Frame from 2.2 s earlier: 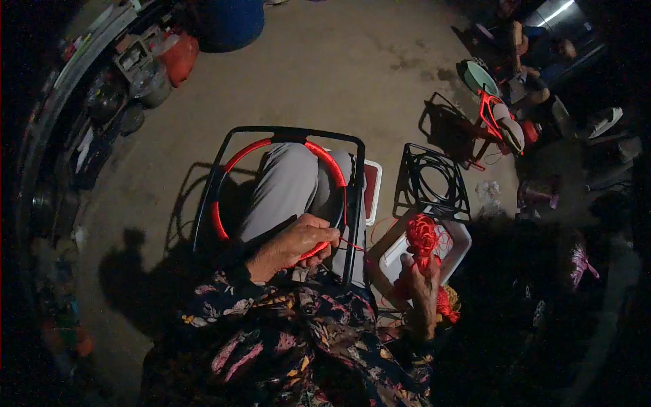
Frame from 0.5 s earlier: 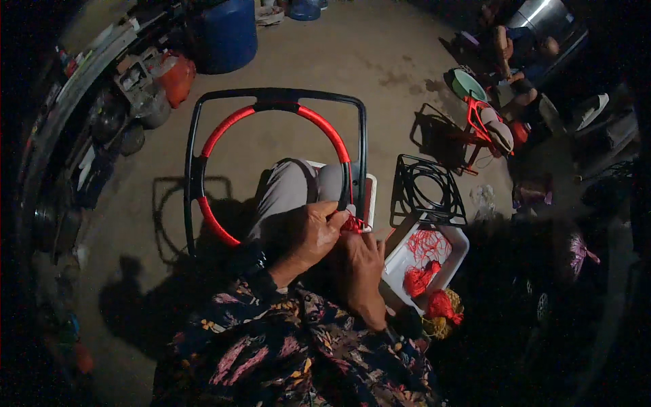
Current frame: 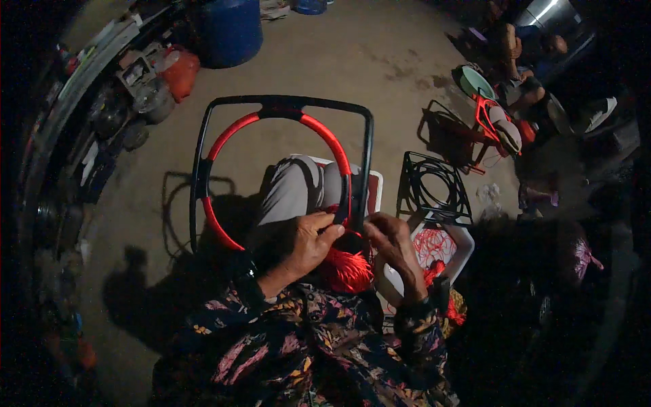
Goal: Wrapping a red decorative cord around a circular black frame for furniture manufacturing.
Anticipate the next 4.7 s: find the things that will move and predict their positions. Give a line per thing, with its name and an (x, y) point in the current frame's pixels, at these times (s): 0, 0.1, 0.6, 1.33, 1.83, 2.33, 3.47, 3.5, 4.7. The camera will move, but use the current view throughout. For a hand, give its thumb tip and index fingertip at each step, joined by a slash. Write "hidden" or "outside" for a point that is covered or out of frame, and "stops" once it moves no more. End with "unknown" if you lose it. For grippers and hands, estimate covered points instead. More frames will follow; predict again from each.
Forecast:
black frame with red-wrapped ring: (277, 185) (276, 183) (285, 181) (291, 197) (304, 206) (294, 204) (279, 203) stops
bundle of red cord: (346, 265) (346, 265) (345, 262) (323, 193) (326, 184) (411, 159) (384, 228) (387, 228) (478, 289)
left hand: (341, 227)/(335, 227) (345, 232)/(341, 228) (351, 243)/(342, 241) (352, 246)/(343, 246) (348, 254)/(337, 251) (341, 251)/(334, 248) (341, 228)/(335, 236) stops
right hand: (370, 228)/(366, 220) (360, 231)/(354, 220) (352, 227)/(343, 218) (387, 168)/(385, 177) (340, 198)/(343, 188) (428, 145)/(409, 148) (372, 237)/(377, 223) (376, 237)/(380, 223) (480, 291)/(486, 283)

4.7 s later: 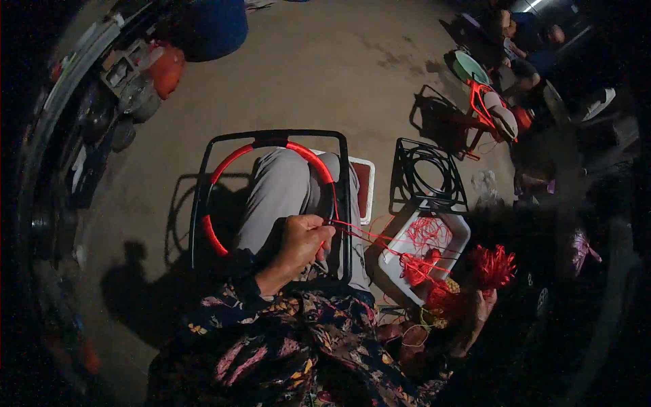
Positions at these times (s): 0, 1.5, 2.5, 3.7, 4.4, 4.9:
black frame with red-wrapped ring: (270, 206) (290, 210) (238, 193) (242, 190) (199, 130) (183, 139)
bundle of red cord: (476, 286) (426, 265) (484, 274) (468, 236) (465, 239) (462, 234)
left hand: (334, 229)/(329, 240) (343, 239)/(340, 253) (277, 205)/(276, 217) (291, 205)/(290, 219) (250, 133)/(249, 148) (226, 141)/(226, 157)
right hand: (478, 288)/(484, 280) (413, 271)/(416, 264) (488, 264)/(480, 261) (464, 213)/(455, 213) (461, 235)/(459, 230) (461, 225)/(457, 228)

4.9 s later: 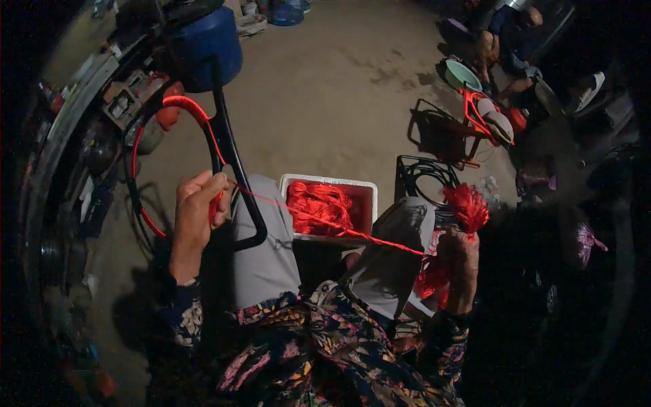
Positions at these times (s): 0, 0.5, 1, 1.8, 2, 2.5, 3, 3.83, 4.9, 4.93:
black frame with red-wrapped ring: (181, 171) (178, 196) (206, 208) (183, 212) (176, 210) (252, 214) (254, 229) (256, 232) (245, 183) (245, 181)
bundle of red cord: (456, 236) (472, 238) (474, 253) (465, 273) (471, 282) (410, 239) (359, 254) (384, 243) (336, 242) (337, 241)
left hand: (221, 172)/(222, 187) (218, 211)/(221, 218) (240, 224)/(242, 236) (200, 211)/(201, 223) (193, 198)/(199, 207) (298, 235)/(296, 246) (306, 241)/(305, 255) (308, 249)/(315, 263) (327, 213)/(318, 220) (327, 212)/(319, 219)
right hand: (455, 228)/(452, 232) (490, 226)/(482, 233) (499, 234)/(491, 236) (488, 255)/(481, 258) (485, 260)/(478, 262) (390, 241)/(387, 234) (343, 255)/(341, 255) (370, 242)/(374, 241) (347, 262)/(348, 246) (343, 257)/(346, 240)

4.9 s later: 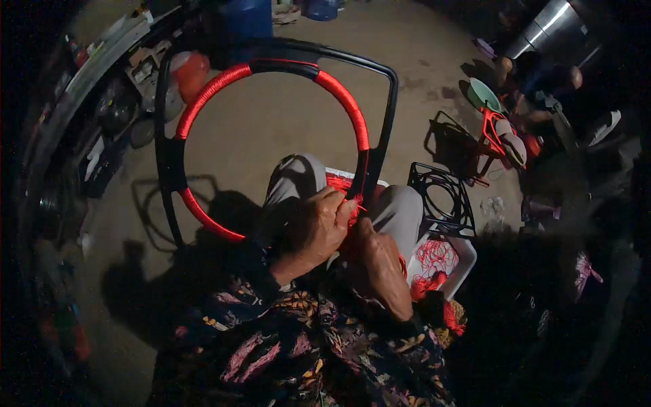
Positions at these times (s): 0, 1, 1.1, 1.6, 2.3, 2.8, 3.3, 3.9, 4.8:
black frame with red-wrapped ring: (272, 156) (270, 190) (274, 191) (286, 187) (284, 186) (277, 189) (273, 191) (286, 197) (286, 209)
bundle of red cord: (351, 232) (346, 251) (345, 252) (338, 232) (327, 206) (310, 189) (274, 179) (473, 116) (383, 252)
left hand: (352, 200)/(341, 206) (332, 231)/(331, 230) (329, 229)/(329, 227) (339, 241)/(339, 238) (330, 244)/(329, 239) (328, 246)/(326, 239) (320, 250)/(318, 241) (334, 208)/(334, 214) (336, 211)/(335, 227)
right hand: (355, 249)/(361, 232) (351, 235)/(352, 223) (346, 217)/(348, 209) (331, 202)/(335, 192) (313, 169)/(316, 162) (310, 184)/(308, 172) (267, 178)/(261, 170) (435, 105)/(438, 92) (378, 248)/(378, 231)

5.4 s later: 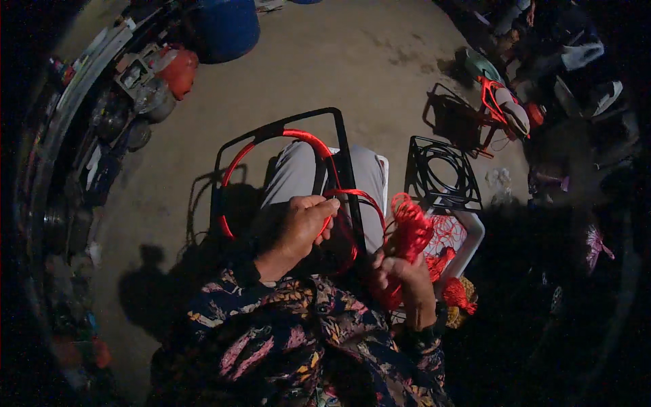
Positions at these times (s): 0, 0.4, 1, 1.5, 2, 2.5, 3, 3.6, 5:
black frame with red-wrapped ring: (278, 193) (271, 191) (272, 190) (274, 190) (277, 192) (274, 189) (277, 193) (278, 194) (256, 154)
bundle of red cord: (405, 249) (460, 274) (390, 221) (479, 239) (490, 274) (403, 217) (408, 238) (436, 244) (338, 211)
left hand: (336, 200)/(334, 215) (338, 207)/(334, 221) (334, 205)/(331, 222) (334, 204)/(332, 220) (334, 205)/(332, 221) (333, 210)/(332, 220) (326, 203)/(332, 219) (336, 216)/(338, 232) (337, 180)/(331, 186)
right hand: (387, 260)/(383, 252) (450, 274)/(451, 262) (379, 230)/(385, 202) (476, 233)/(476, 230) (497, 263)/(493, 258) (388, 224)/(396, 204) (391, 247)/(390, 232) (433, 237)/(428, 235) (344, 239)/(341, 219)

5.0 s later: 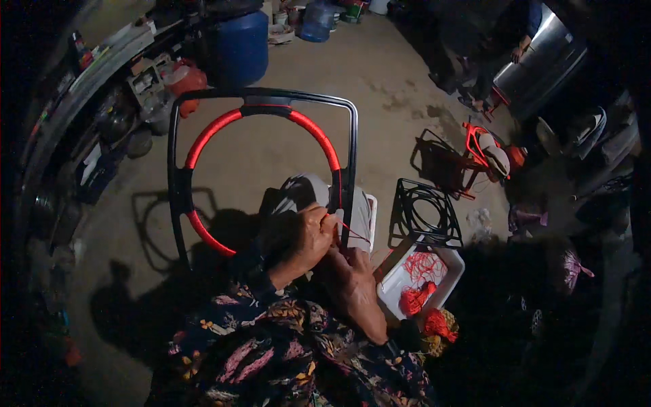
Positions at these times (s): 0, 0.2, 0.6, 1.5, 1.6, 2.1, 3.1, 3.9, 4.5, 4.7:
black frame with red-wrapped ring: (263, 185) (268, 185) (255, 205) (264, 212) (278, 210) (280, 219) (262, 219) (264, 221) stops
bundle of red cord: (334, 242) (328, 224) (328, 269) (328, 194) (321, 199) (309, 200) (510, 306) (423, 266) (440, 294) (429, 274)
left hand: (334, 215)/(328, 220) (341, 215)/(334, 221) (322, 235)/(314, 238) (335, 254)/(325, 257) (341, 253)/(330, 256) (331, 251)/(326, 252) (314, 225)/(313, 238) (317, 235)/(317, 241) stops
right hand: (337, 267)/(335, 249) (339, 244)/(343, 229) (345, 251)/(345, 247) (341, 192)/(338, 190) (341, 193)/(335, 190) (330, 206)/(332, 191) (477, 287)/(473, 290) (415, 272)/(420, 258) (437, 284)/(440, 280) (424, 272)/(430, 267)

